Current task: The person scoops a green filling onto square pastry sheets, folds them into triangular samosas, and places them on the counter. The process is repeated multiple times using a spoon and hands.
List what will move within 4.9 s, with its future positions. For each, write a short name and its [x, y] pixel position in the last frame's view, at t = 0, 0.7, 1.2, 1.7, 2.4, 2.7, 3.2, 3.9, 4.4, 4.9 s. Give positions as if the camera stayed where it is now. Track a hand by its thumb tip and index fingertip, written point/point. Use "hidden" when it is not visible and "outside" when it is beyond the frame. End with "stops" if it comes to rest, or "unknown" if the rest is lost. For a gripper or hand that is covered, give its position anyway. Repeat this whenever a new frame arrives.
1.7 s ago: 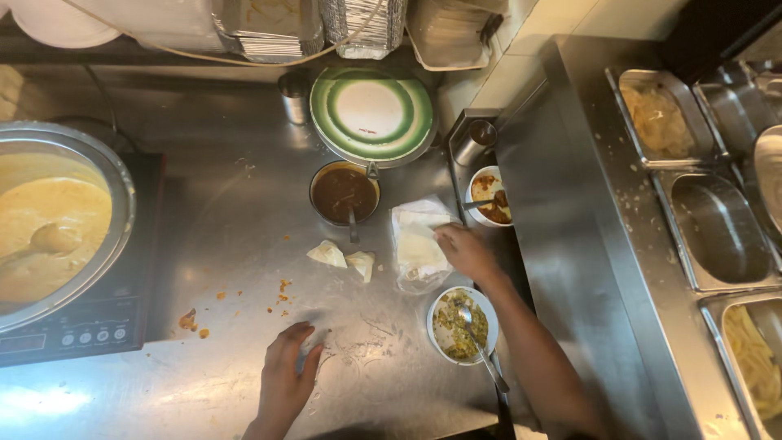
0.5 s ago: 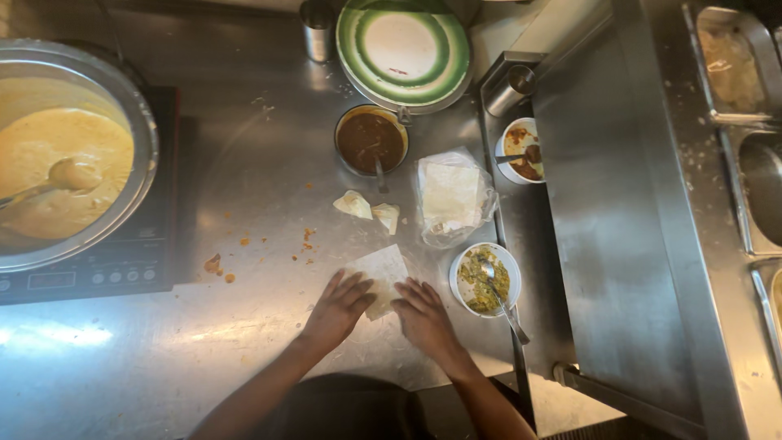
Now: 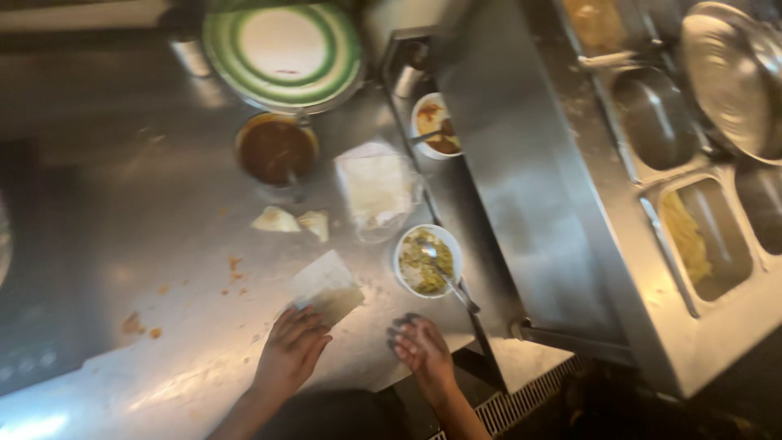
square pastry sheet: [328, 290] [328, 283] [328, 283] [328, 283] [328, 283] [328, 283] [314, 305] [329, 302] [326, 304] [320, 302]
metal spoon: [448, 277] [454, 287] [449, 308] [453, 298] [444, 299] [441, 301] [355, 325] stops
white bowl of green filling: [428, 260] [428, 257] [434, 273] stops
left hand: [329, 339]/[325, 326] [406, 247]/[393, 239] [412, 251]/[418, 244] [413, 251]/[418, 246] [414, 254]/[415, 248] [353, 292]/[354, 282] [300, 327]/[294, 321] [330, 316]/[323, 282] [322, 319]/[305, 282] [317, 330]/[311, 312]
right hand: [422, 322]/[413, 314] [478, 311]/[471, 298] [474, 329]/[468, 317] [490, 310]/[476, 306] [477, 314]/[465, 309] [477, 322]/[468, 314] [394, 341]/[387, 330] [387, 348]/[381, 337] [383, 353]/[379, 339] [393, 352]/[386, 337]

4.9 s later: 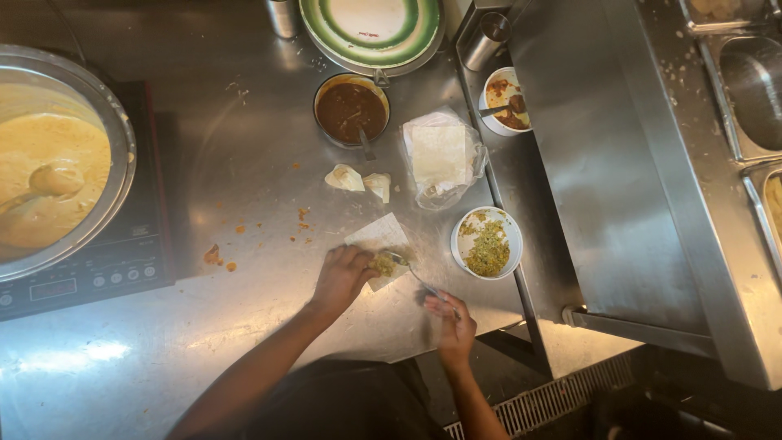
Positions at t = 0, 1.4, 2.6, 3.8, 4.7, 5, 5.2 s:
metal spoon: [417, 277] [498, 256] stops
left hand: [377, 273]/[373, 256] [364, 267]/[374, 259] [375, 270]/[378, 261] [354, 270]/[355, 262] [364, 290]/[375, 281] [370, 278]/[374, 261] [373, 270]/[373, 258]
right hand: [446, 304]/[440, 291] [384, 270]/[385, 257] [379, 266]/[380, 256] [386, 286]/[383, 284] [380, 292]/[383, 281] [381, 272]/[384, 265] [386, 264]/[387, 258]

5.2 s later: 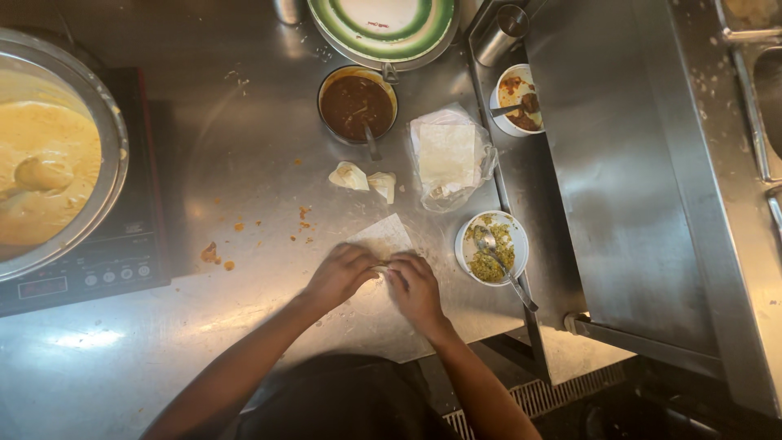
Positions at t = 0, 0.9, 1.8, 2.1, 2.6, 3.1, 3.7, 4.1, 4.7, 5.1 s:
square pastry sheet: [382, 246] [388, 237] [390, 236] [392, 234] [389, 234] [388, 238] [390, 241] [388, 233] [390, 231] [394, 229]
left hand: [376, 276]/[377, 264] [381, 252]/[379, 236] [385, 258]/[380, 254] [384, 245]/[378, 243] [369, 265]/[385, 250] [374, 262]/[377, 250] [364, 252]/[371, 242] [366, 258]/[382, 244] [370, 246]/[386, 240] [384, 242]/[388, 236]
right hand: [390, 272]/[391, 266] [385, 269]/[389, 255] [389, 259]/[390, 253] [394, 252]/[395, 246] [408, 253]/[405, 241] [399, 239]/[400, 234] [510, 254]/[514, 243] [385, 260]/[386, 246] [389, 253]/[389, 245] [400, 238]/[399, 234]

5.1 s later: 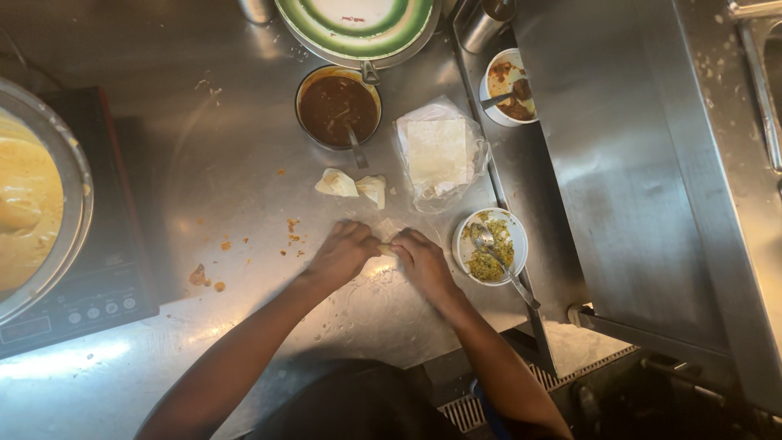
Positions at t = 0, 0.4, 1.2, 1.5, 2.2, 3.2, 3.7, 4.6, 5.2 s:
left hand: [378, 253]/[382, 247] [378, 247]/[384, 232] [378, 294]/[376, 243] [377, 292]/[369, 238] [360, 319]/[350, 295] [291, 331]/[285, 311] [281, 340]/[273, 319] [297, 348]/[291, 325] [326, 295]/[317, 274]
right hand: [394, 247]/[393, 243] [394, 251]/[397, 239] [361, 304]/[390, 250] [367, 302]/[406, 251] [767, 118]/outside [716, 131]/outside [307, 300]/[345, 249] [362, 293]/[398, 251] outside

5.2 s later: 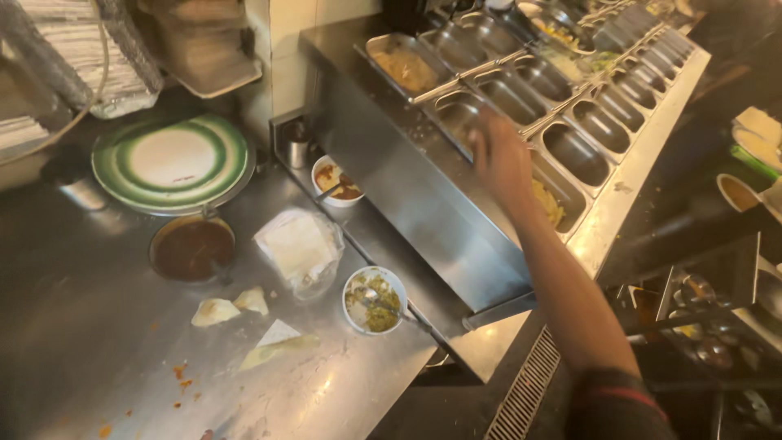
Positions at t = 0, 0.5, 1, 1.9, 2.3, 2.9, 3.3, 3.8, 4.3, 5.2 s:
left hand: [244, 412]/[226, 394] outside outside outside outside outside outside outside outside outside
right hand: [475, 140]/[476, 122] [452, 118]/[470, 117] unknown

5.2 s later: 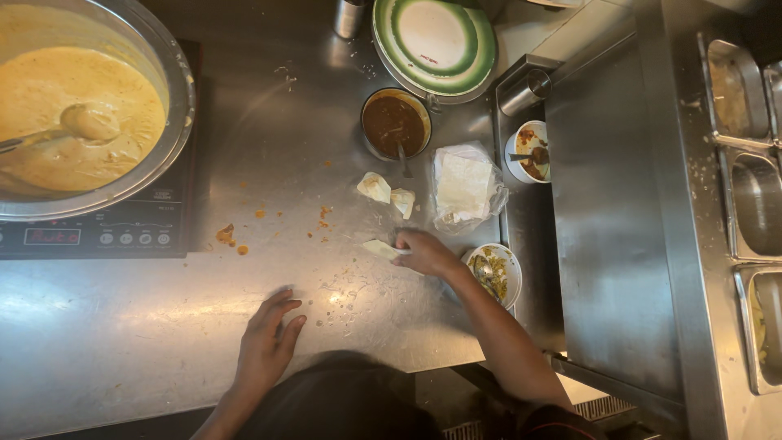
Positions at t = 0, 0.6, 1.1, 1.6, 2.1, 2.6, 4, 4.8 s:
square pastry sheet: [387, 249] [392, 255] [402, 276] [387, 253] [386, 248] [380, 278] [380, 312] [396, 317]
left hand: [302, 319]/[297, 305] [373, 297]/[367, 272] [385, 282]/[391, 274] [371, 245]/[381, 240] [381, 234]/[383, 225] [380, 267]/[381, 260] [379, 309]/[375, 311] [392, 320]/[381, 319]
right hand: [392, 265]/[399, 249] [387, 269]/[388, 251] [417, 269]/[412, 262] [413, 257]/[405, 253] [405, 250]/[404, 243] [391, 275]/[394, 275] [393, 315]/[392, 306] [403, 314]/[402, 308]

